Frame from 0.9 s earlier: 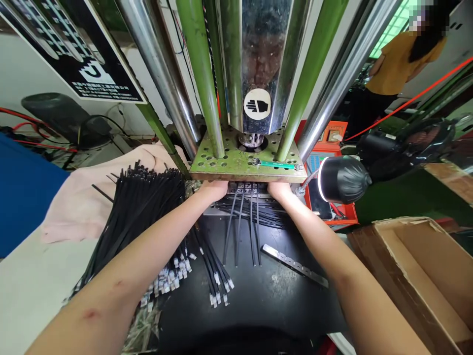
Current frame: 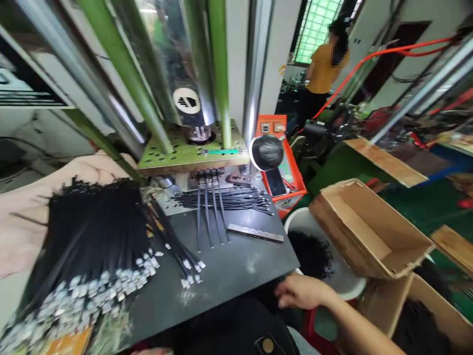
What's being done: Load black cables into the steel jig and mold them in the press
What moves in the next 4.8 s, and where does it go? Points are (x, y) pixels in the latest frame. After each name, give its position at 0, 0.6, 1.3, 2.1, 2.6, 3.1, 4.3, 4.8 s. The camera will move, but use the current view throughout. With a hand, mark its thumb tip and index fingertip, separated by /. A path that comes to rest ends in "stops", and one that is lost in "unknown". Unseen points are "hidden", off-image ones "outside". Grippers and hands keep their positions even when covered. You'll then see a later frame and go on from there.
steel jig bar: (255, 233) (255, 233) (246, 235) (218, 285) (218, 285) (234, 272) (219, 281) (219, 281)
black cable with metal tip: hidden hidden (164, 245) (156, 280) (185, 303) (220, 319) (233, 307) (233, 307)
black cable with metal tip: hidden hidden hidden (186, 243) (223, 233) hidden (245, 292) (245, 292)
black cable with metal tip: hidden hidden hidden hidden hidden (231, 237) (244, 233) (251, 252)
black cable with metal tip: hidden hidden hidden hidden hidden hidden (164, 232) (200, 252)
left hand: outside (170, 320)/(166, 345) (185, 293)/(192, 288) outside/(122, 350) (144, 307)/(154, 301) (223, 284)/(229, 288) (190, 271)/(192, 271) (190, 317)/(205, 300)
right hand: (278, 303)/(274, 307) (268, 274)/(267, 256) (259, 236)/(260, 226) (224, 254)/(221, 253) (263, 232)/(264, 233) unknown

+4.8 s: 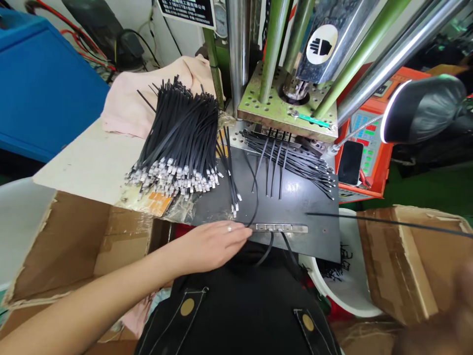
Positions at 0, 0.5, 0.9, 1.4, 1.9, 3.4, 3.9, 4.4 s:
steel jig bar: (279, 135) (279, 135) (279, 135) (279, 135) (279, 135) (280, 132) (287, 164) (320, 199)
steel jig bar: (279, 228) (270, 227) (278, 227) (269, 227) (261, 226) stops
set of four black cables: (272, 166) (272, 166) (272, 166) (272, 166) (272, 166) (269, 173) (275, 195) (289, 227)
black cable with metal tip: (266, 252) (266, 252) (266, 252) (253, 247) (255, 239) stops
black cable with metal tip: (290, 250) (290, 250) (290, 250) (273, 249) (272, 242) stops
black cable with metal tip: (300, 220) (312, 257) (298, 250) (283, 250) (282, 243) stops
black cable with metal tip: (255, 192) (170, 246) (248, 253) (238, 252) (245, 238) stops
left hand: (243, 238)/(253, 233) (215, 203)/(220, 206) (256, 229)/(264, 234) (256, 228)/(262, 226) (203, 196)/(213, 193) unknown

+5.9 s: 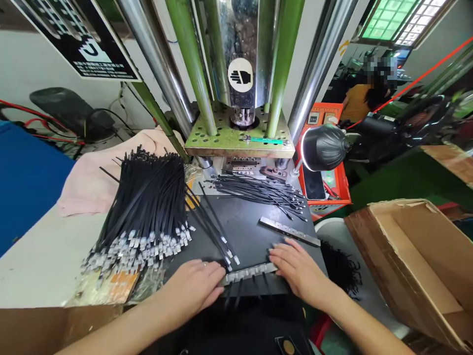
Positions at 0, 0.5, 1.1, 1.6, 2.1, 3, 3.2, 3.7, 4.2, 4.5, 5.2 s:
steel jig bar: (290, 232) (290, 232) (290, 232) (290, 232) (290, 232) (281, 230) (276, 276) (240, 280) (240, 280) (251, 275) (243, 280)
steel jig bar: (250, 272) (242, 171) (243, 168) (242, 173) stops
black cable with metal tip: (239, 291) (234, 204) (237, 207) (231, 208) stops
black cable with metal tip: (256, 286) (250, 208) (249, 207) (244, 205) stops
black cable with metal tip: (266, 283) (256, 207) (256, 207) (250, 205) stops
black cable with metal tip: (228, 294) (229, 205) (233, 208) (224, 207) stops
black cable with metal tip: hidden hidden hidden hidden hidden (200, 224) (193, 247) (175, 254) (188, 316) (228, 309) (243, 310)
black cable with metal tip: hidden hidden hidden hidden hidden hidden hidden (212, 225) (297, 306) (275, 297) (266, 304)
right hand: (281, 268)/(269, 261) (261, 150)/(258, 141) (252, 169)/(248, 163) (292, 298)/(277, 311) (296, 279)/(287, 261) (284, 231)/(286, 221) (283, 272)/(277, 265) (251, 254)/(242, 249) (270, 276)/(264, 280) (261, 277)/(259, 286) (261, 253)/(252, 255)

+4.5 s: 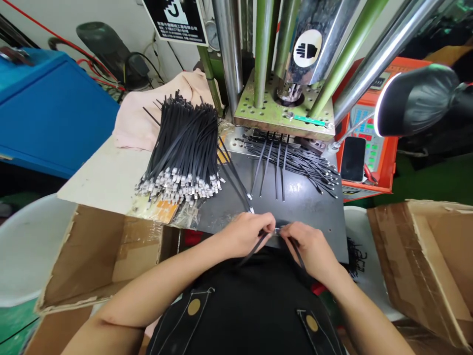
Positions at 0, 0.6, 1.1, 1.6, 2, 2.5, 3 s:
black cable with metal tip: (251, 250) (264, 255) (264, 255) (264, 255) (264, 254) (264, 248) (264, 248)
black cable with metal tip: (297, 252) (286, 256) (286, 256) (286, 256) (286, 256) (282, 248) (282, 248)
black cable with metal tip: hidden (229, 174) (181, 203) (213, 254) (254, 254) (255, 246) (255, 246)
black cable with metal tip: hidden hidden (270, 204) (313, 263) (296, 258) (293, 249) (293, 249)
left hand: (268, 235)/(270, 235) (249, 210)/(245, 211) (152, 237)/(165, 220) (222, 223)/(229, 227) (256, 232)/(261, 239) (213, 188)/(228, 183) (215, 173)/(213, 179)
right hand: (286, 234)/(281, 241) (287, 214)/(278, 215) (290, 216)/(285, 218) (305, 243)/(300, 245) (295, 240)/(287, 246) (276, 212)/(270, 210) (257, 188)/(260, 192)

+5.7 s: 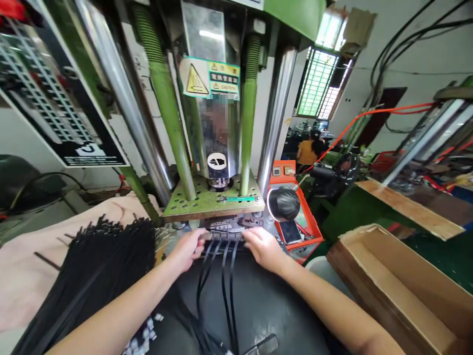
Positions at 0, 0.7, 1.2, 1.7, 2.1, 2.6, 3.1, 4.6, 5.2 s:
steel jig bar: (255, 349) (255, 349) (255, 349) outside (242, 354) (222, 220) (223, 224) (217, 235) (217, 235)
steel jig bar: (224, 237) (266, 286) (261, 291) (272, 290) stops
black cable with metal tip: (205, 279) (215, 340) hidden hidden hidden hidden hidden hidden hidden
black cable with metal tip: (224, 291) (236, 354) hidden hidden hidden hidden hidden hidden hidden
black cable with metal tip: (232, 291) (249, 353) hidden hidden hidden hidden hidden hidden hidden
black cable with metal tip: (200, 276) (205, 336) hidden hidden hidden hidden hidden hidden hidden
black cable with metal tip: outside outside outside outside (218, 319) (210, 263) (208, 272) (213, 270) (213, 270)
black cable with metal tip: outside outside outside outside outside (226, 260) (226, 268) stops
black cable with metal tip: outside outside outside outside (208, 322) (204, 263) (200, 273) (209, 270) (209, 270)
black cable with metal tip: outside outside outside outside outside (231, 258) (231, 265) stops
right hand: (248, 241)/(241, 234) (333, 281)/(324, 259) (281, 286)/(259, 277) (273, 350)/(262, 346) (265, 314)/(254, 315) (240, 206)/(235, 204) (234, 215)/(230, 210) unknown

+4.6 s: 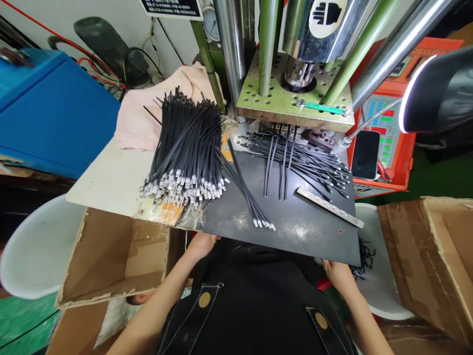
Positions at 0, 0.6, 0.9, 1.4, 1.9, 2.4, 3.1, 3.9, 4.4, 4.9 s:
steel jig bar: (330, 207) (323, 205) (290, 239) (274, 239) (294, 240) (291, 237) (280, 236) (286, 239) (280, 238) (271, 233)
black cable with metal tip: hidden (238, 184) (241, 184) (247, 221) (255, 269) (287, 267) (274, 265) stops
black cable with metal tip: hidden hidden hidden (251, 192) (367, 289) (308, 272) (301, 264) stops
black cable with metal tip: hidden hidden hidden hidden hidden hidden (250, 191) (282, 230) (312, 267) (307, 263)
black cable with metal tip: hidden hidden hidden hidden hidden hidden hidden (244, 175) (189, 205) (205, 252)
left hand: (216, 233)/(219, 240) (262, 225)/(261, 224) (257, 223)/(261, 220) unknown

